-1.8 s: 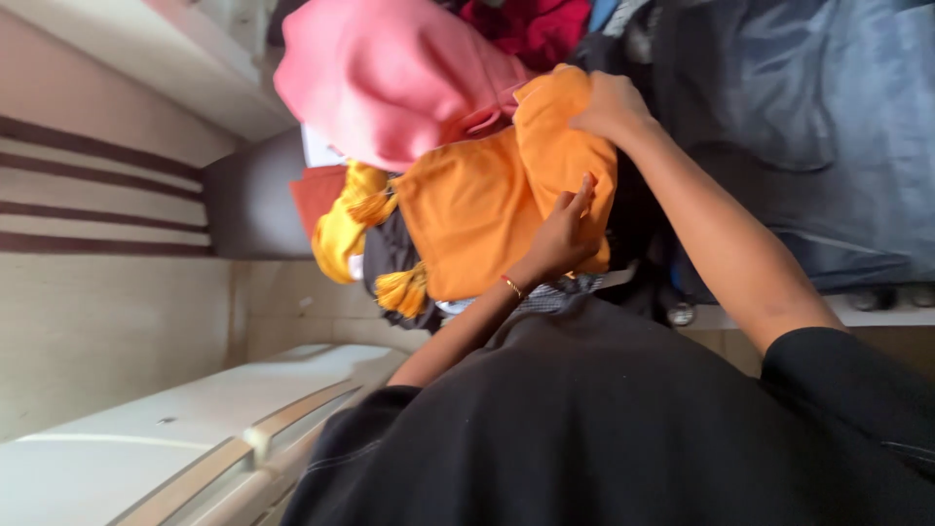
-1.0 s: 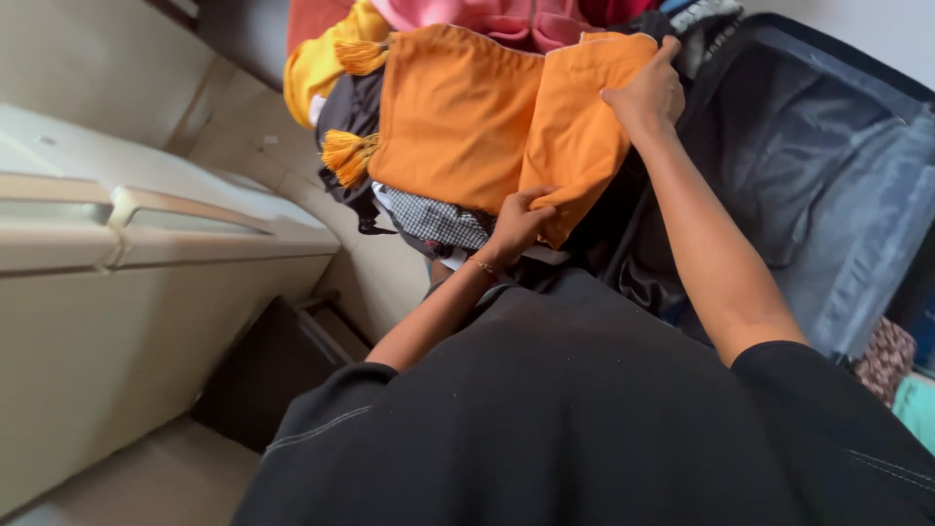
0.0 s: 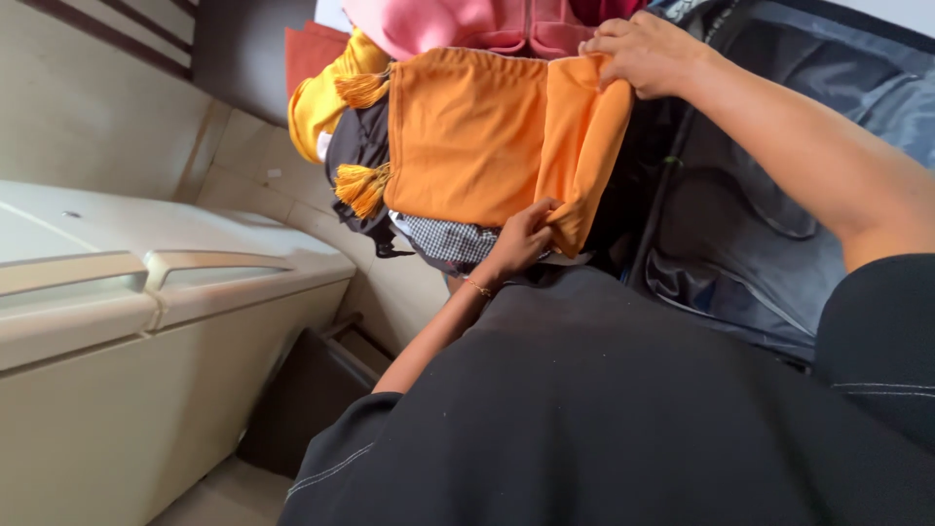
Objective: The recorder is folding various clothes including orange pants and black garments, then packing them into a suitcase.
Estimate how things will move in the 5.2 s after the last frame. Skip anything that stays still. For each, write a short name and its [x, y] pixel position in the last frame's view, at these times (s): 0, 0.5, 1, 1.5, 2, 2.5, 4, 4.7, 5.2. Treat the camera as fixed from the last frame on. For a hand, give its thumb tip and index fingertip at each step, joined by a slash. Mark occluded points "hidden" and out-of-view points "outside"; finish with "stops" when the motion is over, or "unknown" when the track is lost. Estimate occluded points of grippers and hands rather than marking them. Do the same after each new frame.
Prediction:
orange pants with tassels: [504, 146] [508, 151] [496, 149] [508, 146] [503, 148] [524, 163] [531, 137] [520, 111] [518, 131]
left hand: [550, 229]/[566, 211] [526, 245]/[538, 227] [496, 231]/[490, 239] [543, 221]/[544, 170] [566, 165]/[591, 126] [621, 107]/[618, 109] [569, 41]/[589, 27] [541, 204]/[531, 140] [531, 205]/[515, 146]
right hand: [625, 82]/[600, 87] [616, 102]/[588, 79] [554, 76]/[569, 60] [594, 161]/[605, 134] [568, 188]/[581, 177] [556, 214]/[574, 195] [547, 225]/[571, 172] [541, 100]/[542, 64] [514, 71]/[526, 27]

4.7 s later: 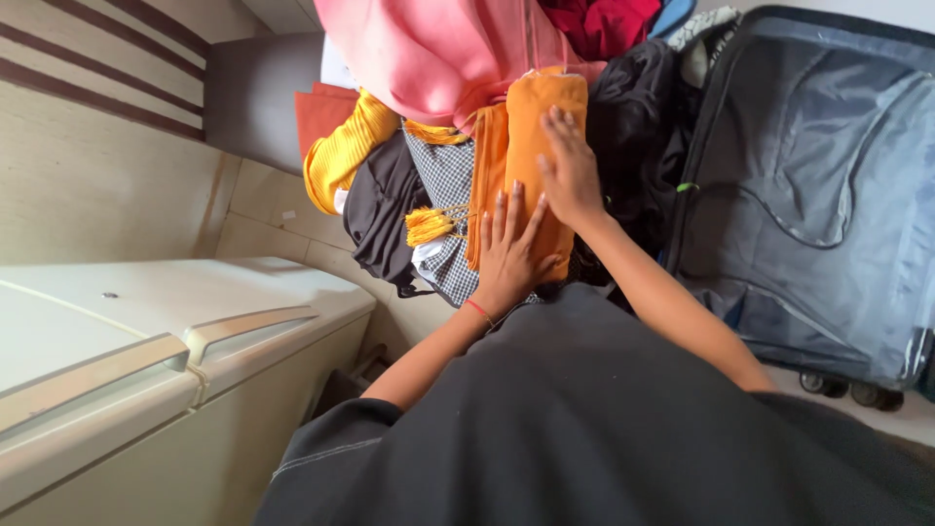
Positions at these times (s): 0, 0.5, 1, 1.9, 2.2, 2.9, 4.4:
orange pants with tassels: [529, 168] [527, 182] [523, 196] [526, 182] [520, 191] [804, 288] outside
left hand: [559, 255]/[543, 197] [549, 255]/[527, 202] [501, 233]/[466, 201] [518, 181]/[514, 136] [494, 249]/[486, 203] [723, 235]/[752, 244] outside
right hand: [548, 154]/[546, 120] [516, 123]/[522, 78] [506, 230]/[520, 188] [562, 194]/[549, 194] [545, 198]/[535, 195] [874, 338]/[831, 294] outside

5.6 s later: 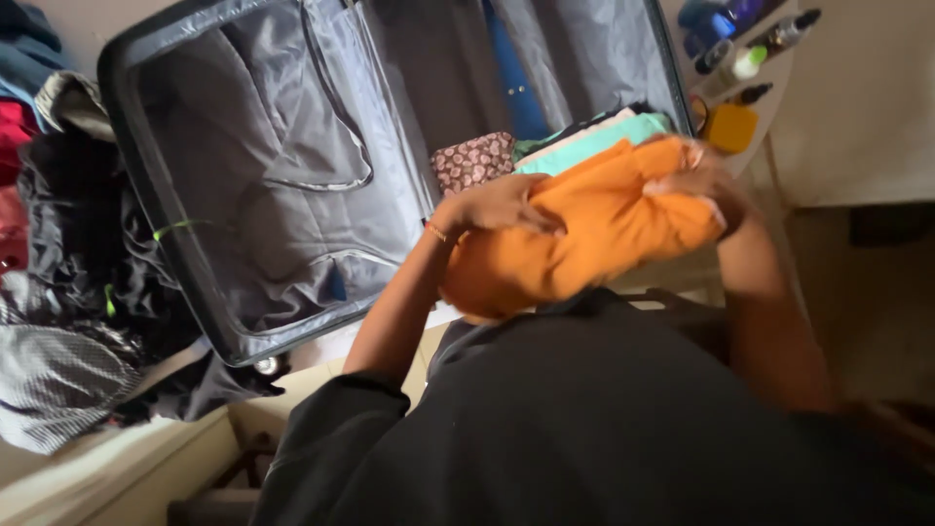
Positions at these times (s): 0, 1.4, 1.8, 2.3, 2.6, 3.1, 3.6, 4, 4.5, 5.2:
orange pants with tassels: [584, 226] [473, 62] [479, 50] [478, 33] [472, 34] [478, 14] [468, 26] stops
left hand: [551, 237]/[559, 198] [475, 90]/[459, 101] [489, 89]/[491, 106] [493, 99]/[479, 118] [501, 90]/[487, 90] [523, 50]/[482, 6] outside [504, 31]/outside [497, 37]/outside outside
right hand: [645, 192]/[634, 162] outside outside outside [525, 64]/[528, 59] [515, 101]/[514, 99] [510, 66]/[528, 34] outside outside [483, 87]/[472, 54]

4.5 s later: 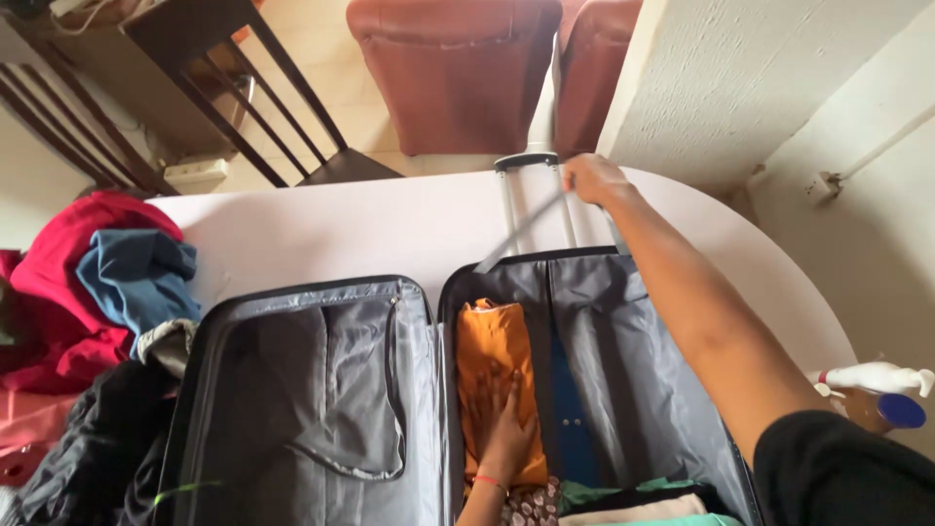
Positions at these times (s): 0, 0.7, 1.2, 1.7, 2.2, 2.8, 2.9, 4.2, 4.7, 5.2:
orange pants with tassels: [500, 383] [500, 383] [500, 383] [500, 383] [500, 383] hidden hidden [491, 357] [489, 367] [489, 367]
grey suitcase strap: [533, 219] [503, 250] hidden hidden hidden hidden hidden hidden hidden hidden
left hand: [538, 416]/[517, 369] [528, 326]/[534, 293] [525, 329]/[520, 297] outside outside outside outside [496, 471]/[496, 463] [526, 448]/[514, 409] [529, 448]/[512, 421]
right hand: [581, 183]/[568, 186] [514, 469]/[508, 430] [514, 481]/[505, 433] outside/[632, 523] outside outside outside [520, 453]/[512, 447] [473, 335]/[463, 316] [466, 335]/[470, 304]

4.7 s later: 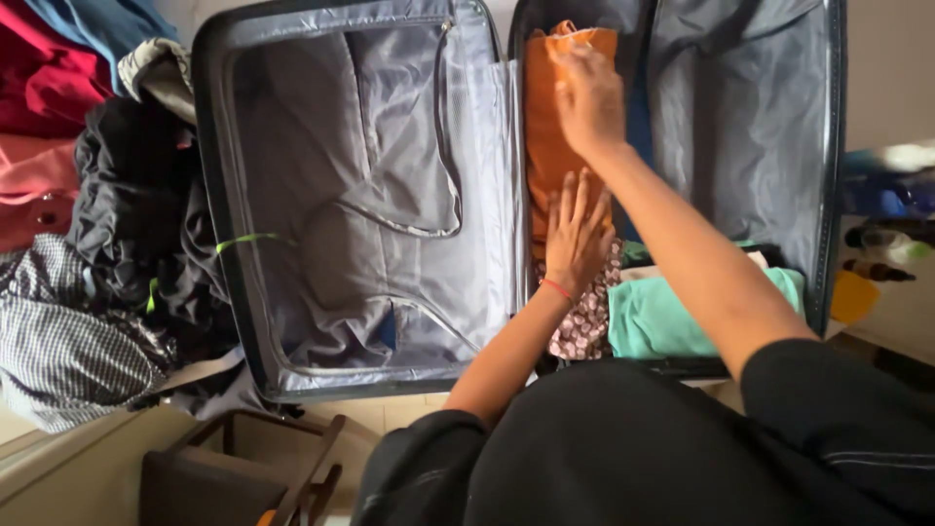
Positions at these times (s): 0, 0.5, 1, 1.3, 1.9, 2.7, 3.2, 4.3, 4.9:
black pants: [129, 190] [129, 190] [129, 190] [129, 190] [129, 190] [129, 190] [129, 190] [129, 190] [98, 258]
left hand: [609, 226]/[605, 184] [604, 227]/[587, 199] [656, 218]/[635, 169] [708, 364]/[698, 313] [603, 367]/[589, 337] outside outside [7, 310]/outside [37, 348]/[29, 334]
right hand: [563, 89]/[555, 59] [554, 90]/[566, 42] [719, 318]/[741, 282] [730, 301]/[763, 267] [714, 291]/[736, 248] [361, 499]/[341, 473] [233, 472]/[217, 456] [226, 391]/[232, 362] [237, 383]/[247, 359]

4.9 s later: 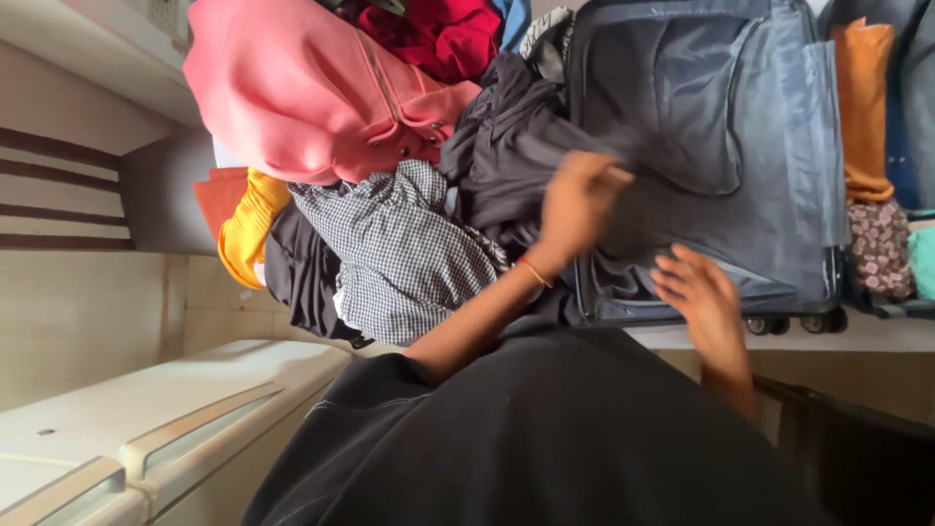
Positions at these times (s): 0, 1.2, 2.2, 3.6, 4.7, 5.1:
black pants: [526, 153] [749, 234] [702, 207] [726, 201] [756, 166] [797, 208]
left hand: [616, 179]/[617, 164] [770, 285]/[762, 250] [656, 212]/[648, 223] [615, 223]/[626, 205] [717, 98]/[704, 86] [783, 245]/[796, 191]
right hand: [688, 265]/[681, 249] [900, 231]/[857, 218] [836, 215]/[815, 218] outside/[899, 150] outside outside

